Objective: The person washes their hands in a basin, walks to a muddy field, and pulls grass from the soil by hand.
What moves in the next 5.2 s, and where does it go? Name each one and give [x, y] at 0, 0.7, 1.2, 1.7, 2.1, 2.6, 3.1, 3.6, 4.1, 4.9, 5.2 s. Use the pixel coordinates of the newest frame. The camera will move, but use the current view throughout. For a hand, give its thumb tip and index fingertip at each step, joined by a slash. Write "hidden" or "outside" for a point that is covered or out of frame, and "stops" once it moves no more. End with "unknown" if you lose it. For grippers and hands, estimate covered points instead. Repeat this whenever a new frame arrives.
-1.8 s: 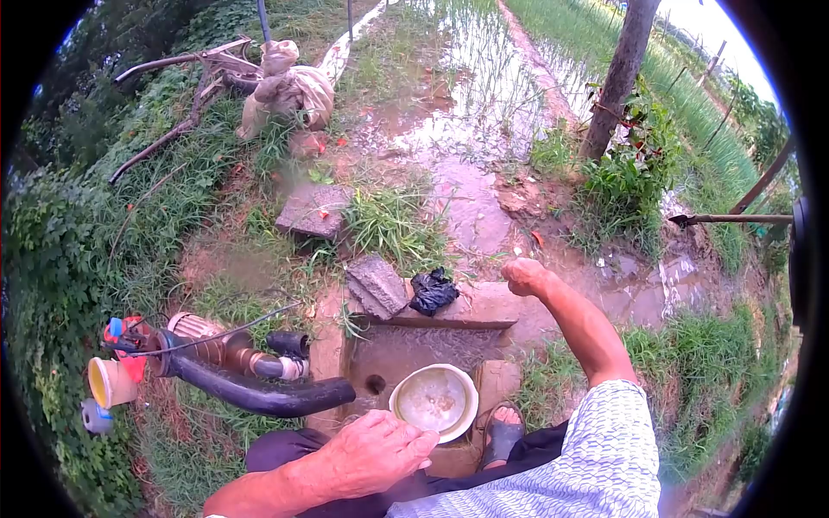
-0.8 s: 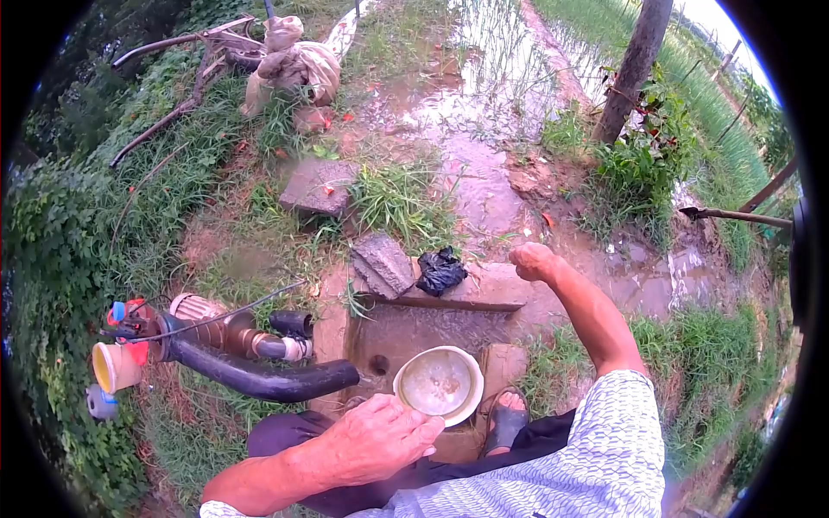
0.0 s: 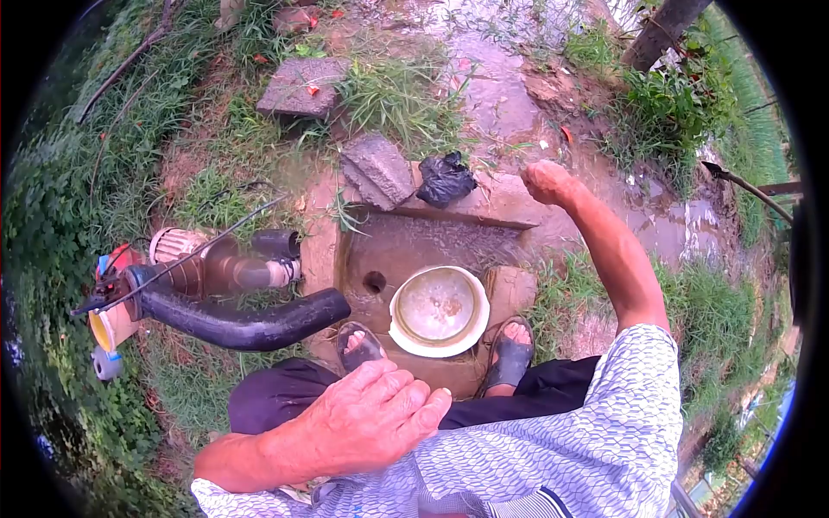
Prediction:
leafy green grass clump: [591, 49] [591, 49] [591, 49] [591, 49] [591, 49] [591, 49] [591, 49] [591, 49] [586, 45] [568, 52] [581, 63]
left hand: [425, 430]/[446, 394] [452, 362]/[459, 309] outside/[234, 469] outside outside/[306, 414] [413, 46]/[380, 72] [468, 3]/[458, 4] [448, 21]/[450, 14] [444, 6]/outside [435, 6]/outside [428, 6]/outside
right hand: [531, 183]/[532, 187] [559, 289]/[560, 287] [711, 412]/[712, 409] unknown

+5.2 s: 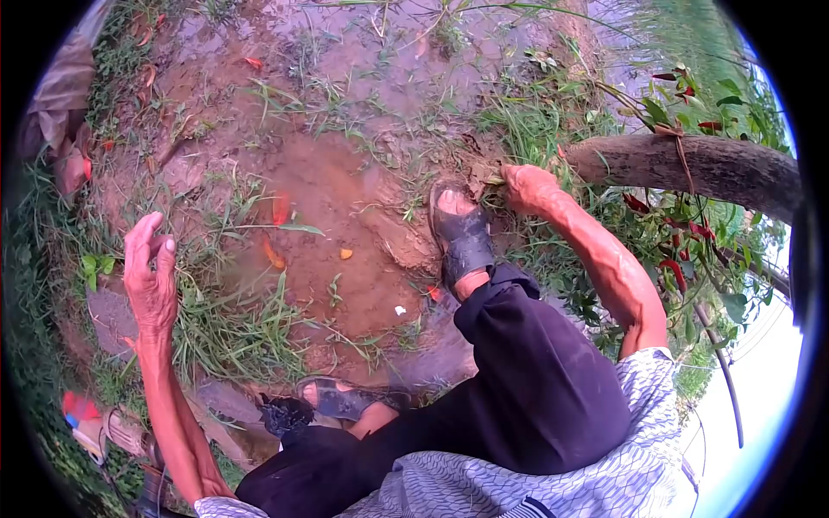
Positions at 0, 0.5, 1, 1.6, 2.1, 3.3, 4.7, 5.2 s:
leafy green grass clump: [496, 179] [497, 121] [496, 117] [481, 163] [467, 109] [486, 68] [536, 132] [528, 123]
left hand: [165, 242]/[157, 215] [168, 235]/[160, 207] [180, 228]/[175, 198] [193, 212]/[191, 182] [180, 230]/[175, 200] [179, 192]/[176, 163] [184, 198]/[181, 169] [199, 183]/[196, 158]
right hand: [509, 189]/[511, 183] [506, 131]/[501, 119] [502, 126]/[505, 126] [472, 154]/[474, 159] [473, 94]/[476, 92] [500, 61]/[501, 59] [556, 128]/[548, 116] [529, 129]/[542, 125]

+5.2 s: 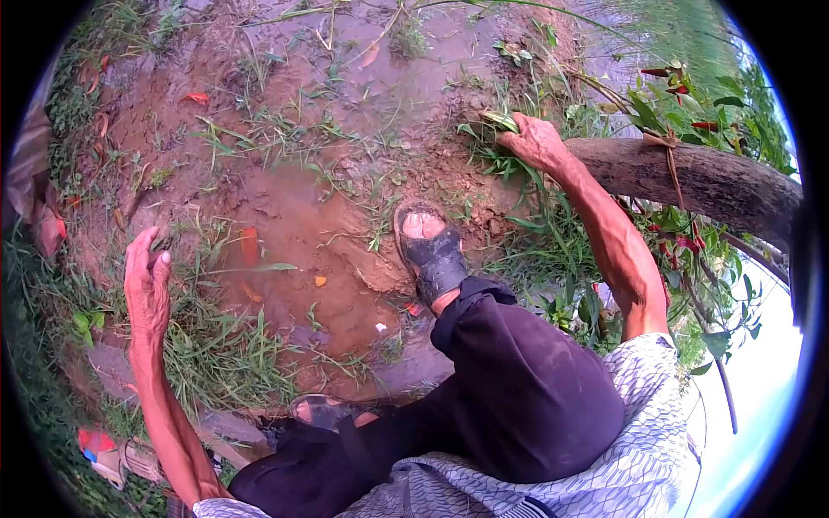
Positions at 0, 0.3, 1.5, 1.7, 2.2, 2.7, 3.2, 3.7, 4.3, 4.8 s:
leafy green grass clump: [499, 131] [476, 143] hidden hidden hidden hidden hidden hidden hidden hidden
bunch of short muddy weeds: hidden hidden [295, 154] [295, 154] [280, 158] [288, 151] [326, 106] [270, 138] [284, 150] [241, 122]
left hand: [161, 254]/[154, 228] [160, 265]/[151, 240] [139, 380]/[115, 374] [147, 364]/[121, 362] [145, 362]/[120, 363] [144, 359]/[119, 363] [138, 356]/[120, 363] stops
right hand: [500, 140]/[515, 131] [486, 158]/[495, 147] [272, 161]/[272, 155] [319, 153]/[305, 123] [297, 150]/[292, 138] [300, 151]/[297, 135] [326, 104]/[330, 94] [281, 143]/[269, 139] [285, 143]/[278, 132] [268, 115]/[267, 113]

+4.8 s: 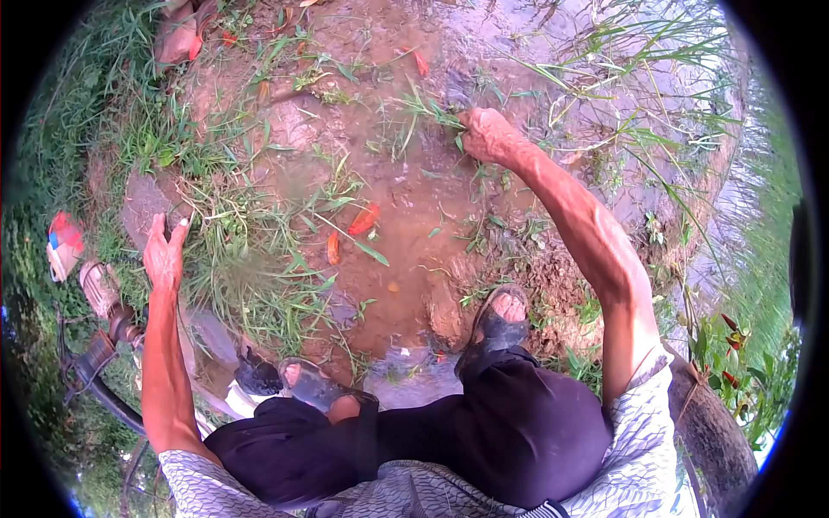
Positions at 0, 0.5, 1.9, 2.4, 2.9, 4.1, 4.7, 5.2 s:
bunch of short muddy weeds: [443, 119] [443, 100] [386, 109] [376, 133] [347, 92] [315, 134] hidden hidden
right hand: [470, 136]/[468, 131] [470, 100]/[465, 85] [385, 143]/[388, 100] [379, 149]/[386, 142] [363, 107]/[358, 97] [330, 140]/[328, 134] [322, 122]/[313, 118] [456, 120]/[460, 117]

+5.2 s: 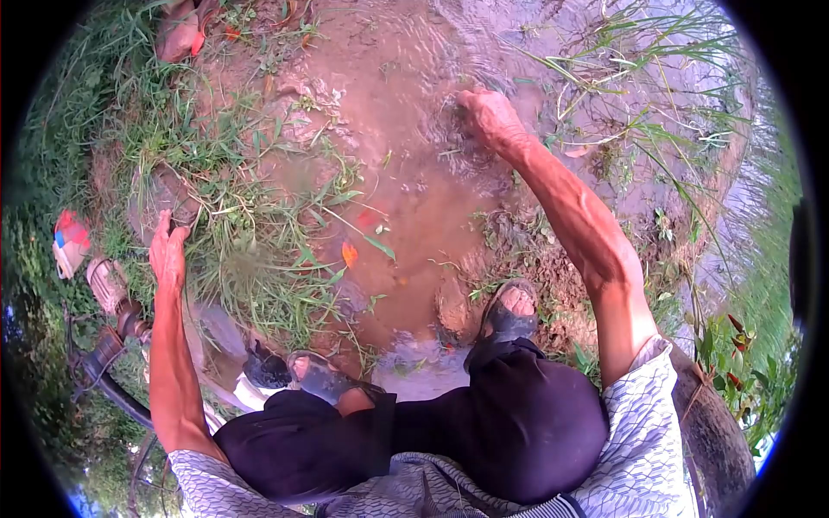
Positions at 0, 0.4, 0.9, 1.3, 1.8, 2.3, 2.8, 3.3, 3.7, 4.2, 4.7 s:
bunch of long grass stalks: hidden hidden hidden hidden [528, 153] [528, 153] [528, 160] [537, 170] [521, 201] [536, 141] [510, 174]
left hand: [181, 230]/[165, 211] [180, 228]/[166, 210] [181, 224]/[165, 209] [180, 224]/[165, 210] [181, 222]/[166, 210] [183, 219]/[166, 209] [181, 219]/[166, 209] [180, 216]/[166, 208] [183, 214]/[168, 208] stops
right hand: [465, 113]/[470, 109] [460, 153]/[446, 135] [472, 91]/[458, 73] [410, 142]/[395, 137] [415, 147]/[406, 138] [395, 148]/[389, 141] [543, 164]/[543, 160] [545, 184]/[548, 177] [514, 211]/[511, 207] [547, 146]/[547, 136] [528, 174]/[528, 166]

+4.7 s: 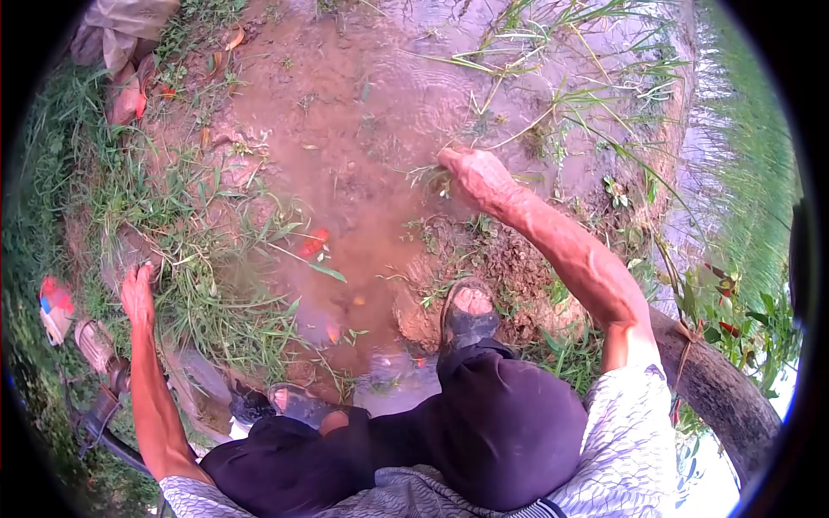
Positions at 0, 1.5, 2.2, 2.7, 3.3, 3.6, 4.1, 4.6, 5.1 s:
bunch of long grass stalks: [437, 177] [540, 129] [442, 180] [449, 49] [466, 78] [484, 66] [491, 38] [521, 84] [534, 56]
right hand: [452, 173]/[451, 165] [555, 121]/[556, 124] [460, 177]/[463, 163] [468, 46]/[467, 39] [484, 75]/[480, 71] [509, 42]/[507, 34] [508, 29]/[509, 27] [543, 82]/[543, 76] [549, 55]/[550, 50]

